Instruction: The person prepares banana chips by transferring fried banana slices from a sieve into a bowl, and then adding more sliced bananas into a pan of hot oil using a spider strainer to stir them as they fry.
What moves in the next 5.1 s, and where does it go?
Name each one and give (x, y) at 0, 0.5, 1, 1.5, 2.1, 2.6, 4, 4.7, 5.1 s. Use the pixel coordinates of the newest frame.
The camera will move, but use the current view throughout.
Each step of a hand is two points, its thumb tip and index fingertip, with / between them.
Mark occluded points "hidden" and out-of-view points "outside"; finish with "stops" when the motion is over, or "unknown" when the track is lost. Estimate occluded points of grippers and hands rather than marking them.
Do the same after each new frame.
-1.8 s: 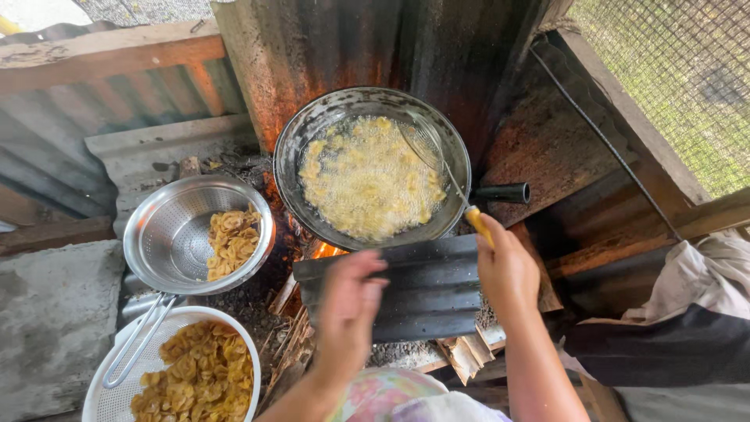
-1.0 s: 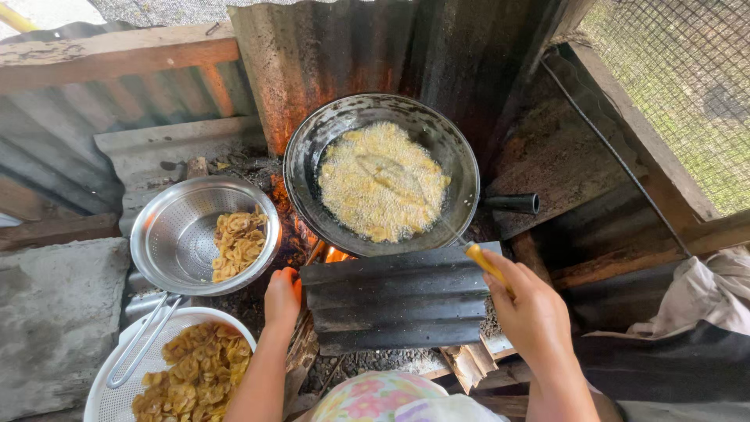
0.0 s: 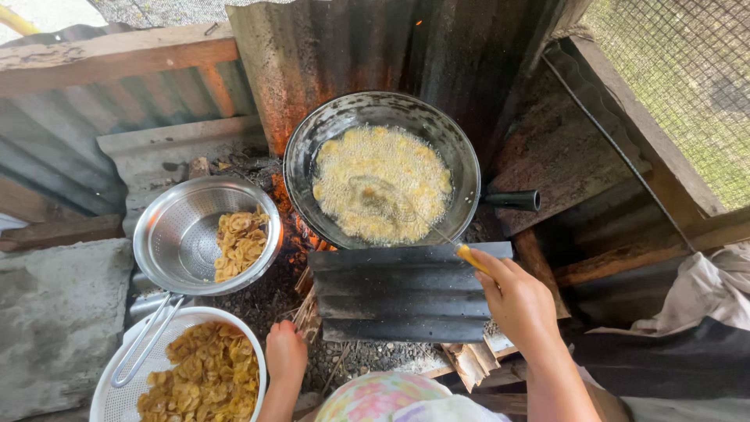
wire spider strainer with yellow handle: (431, 227) (438, 193) (429, 222) (437, 224) (477, 189) (432, 176) (417, 160) (437, 226) (463, 196)
left hand: (299, 335)/(293, 330) (300, 324)/(291, 308) (361, 318)/(365, 299) (460, 284)/(485, 289) (504, 282)/(511, 265) (471, 245)/(456, 221) (438, 263)/(432, 241) (465, 283)/(459, 265) (469, 289)/(466, 263)
right hand: (478, 277)/(472, 251) (480, 244)/(477, 221) (482, 274)/(464, 245) (486, 270)/(468, 242) (509, 261)/(512, 233) (453, 220)/(453, 193) (451, 209)/(451, 184) (487, 283)/(479, 251) (486, 240)/(486, 220)

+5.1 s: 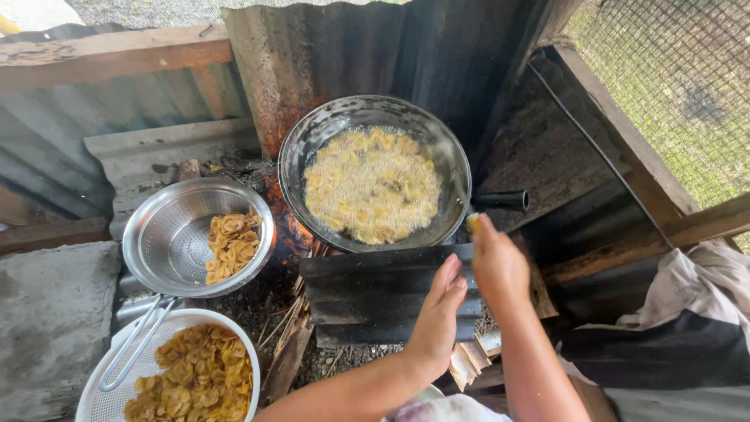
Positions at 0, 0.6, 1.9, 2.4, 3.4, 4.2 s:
wire spider strainer with yellow handle: (455, 193) (419, 200) (469, 199) (429, 186) (431, 217) (411, 229)
left hand: (461, 281)/(458, 258) (448, 282)/(437, 258) (468, 306)/(459, 281) (436, 281)/(429, 258) (244, 228)/(243, 208) (241, 256)/(237, 236)
right hand: (476, 235)/(477, 217) (458, 248)/(450, 224) (493, 255)/(499, 235) (446, 224)/(443, 207) (466, 286)/(470, 258) (450, 296)/(454, 264)

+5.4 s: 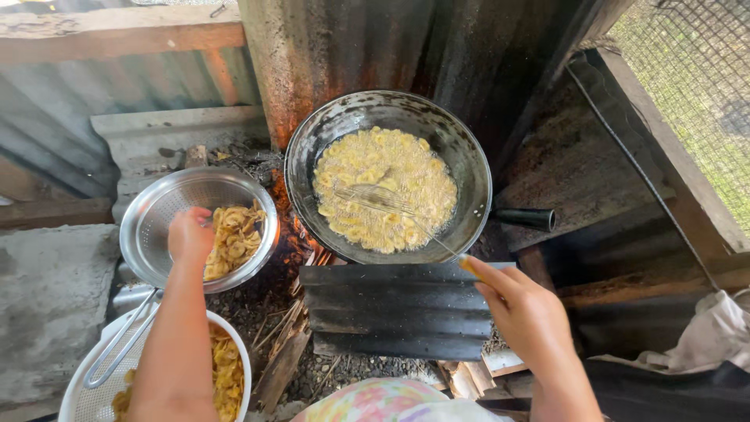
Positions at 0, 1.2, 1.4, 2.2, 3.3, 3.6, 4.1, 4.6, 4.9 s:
wire spider strainer with yellow handle: (427, 231) (449, 271) (439, 235) (439, 203) (463, 271) (480, 202) (424, 183) (434, 242) (446, 255)
left hand: (210, 222)/(208, 212) (212, 241)/(208, 246) (261, 261)/(258, 257) (470, 325)/(474, 334) (498, 343)/(502, 319) (486, 277)/(488, 257) (452, 225)/(459, 212) (467, 297)/(485, 284) (478, 311)/(488, 291)
right hand: (479, 282)/(472, 254) (503, 329)/(490, 294) (484, 292)/(474, 263) (468, 240)/(465, 219) (516, 334)/(502, 298) (500, 260)/(500, 232) (452, 224)/(446, 198) (477, 296)/(460, 261) (493, 321)/(482, 288)

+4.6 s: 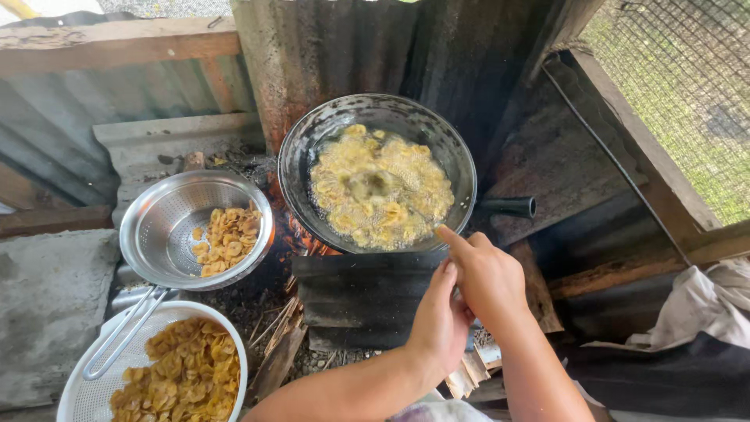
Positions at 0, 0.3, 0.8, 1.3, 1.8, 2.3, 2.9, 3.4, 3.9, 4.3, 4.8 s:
wire spider strainer with yellow handle: (416, 215) (429, 228) (433, 196) (408, 212) (417, 247) (439, 212) (416, 206) (414, 233) (425, 223) (433, 226) (422, 198)
left hand: (449, 266)/(466, 255) (460, 279)/(470, 263) (449, 268)/(449, 245) (424, 279)/(428, 263) (435, 297)/(442, 277) (450, 283)/(448, 256) (435, 270)/(429, 250) (450, 283)/(452, 259) (455, 295)/(450, 274) (457, 302)/(456, 277) (440, 290)/(434, 264)
right hand: (457, 264)/(440, 232) (474, 288)/(463, 258) (461, 256)/(462, 232) (454, 280)/(442, 244) (455, 318)/(448, 284) (459, 265)/(464, 245) (458, 263)/(451, 236) (460, 292)/(443, 258) (476, 286)/(457, 253) (484, 285)/(474, 253) (459, 257)/(461, 234)

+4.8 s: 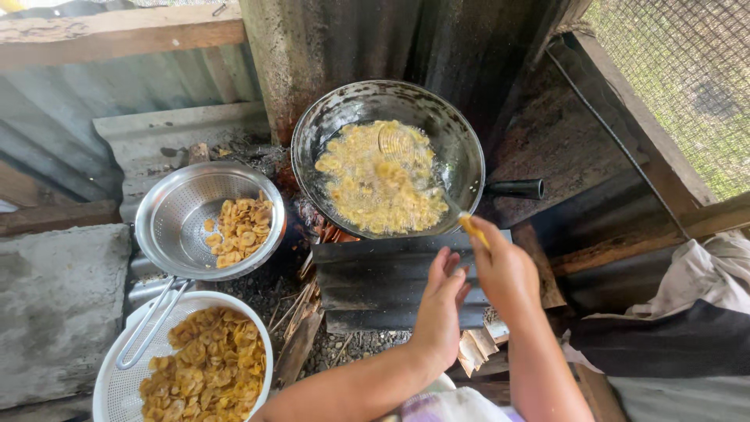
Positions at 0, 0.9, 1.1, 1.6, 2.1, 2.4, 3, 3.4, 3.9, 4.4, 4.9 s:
wire spider strainer with yellow handle: (436, 188) (443, 222) (437, 214) (444, 212) (445, 188) (464, 187) (456, 189) (450, 186) (453, 177) (430, 203) (409, 175)
small heap of fried banana chips: (240, 230) (240, 230) (240, 230) (240, 230) (240, 230) (251, 219) (240, 225) stops
left hand: (456, 275)/(448, 251) (458, 286)/(448, 263) (469, 290)/(461, 268) (451, 274)/(445, 250) (366, 235)/(372, 210) (249, 185)/(250, 170) (221, 228)/(225, 217) (238, 236)/(248, 224) (243, 233)/(241, 222) (209, 209)/(210, 202) (229, 222)/(234, 211)
right hand: (473, 244)/(474, 222) (484, 283)/(476, 256) (471, 268)/(462, 240) (475, 262)/(467, 234) (484, 240)/(479, 214) (500, 249)/(501, 222) (494, 255)/(495, 227) (490, 255)/(492, 226) (488, 236)/(488, 208) (470, 250)/(462, 227) (440, 208)/(429, 188)

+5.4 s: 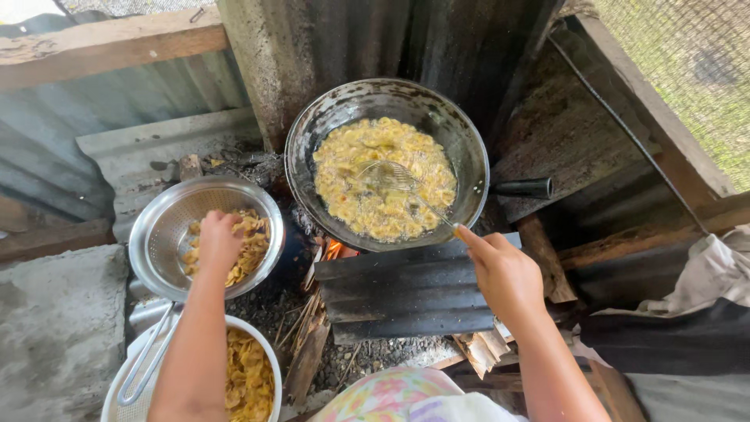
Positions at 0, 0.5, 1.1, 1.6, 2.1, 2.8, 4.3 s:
wire spider strainer with yellow handle: (429, 207) (450, 228) (440, 232) (477, 207) (439, 164) (441, 215) (425, 224)
left hand: (242, 229)/(239, 219) (183, 227)/(176, 221) (348, 318)/(343, 320) (490, 328)/(489, 315) (460, 275)/(460, 257) (477, 295)/(469, 263) (462, 289)/(469, 277)
right hand: (472, 254)/(457, 228) (516, 297)/(499, 266) (499, 285)/(478, 254) (523, 266)/(515, 240) (479, 217)/(475, 195) (486, 271)/(472, 241) (463, 267)/(449, 240)

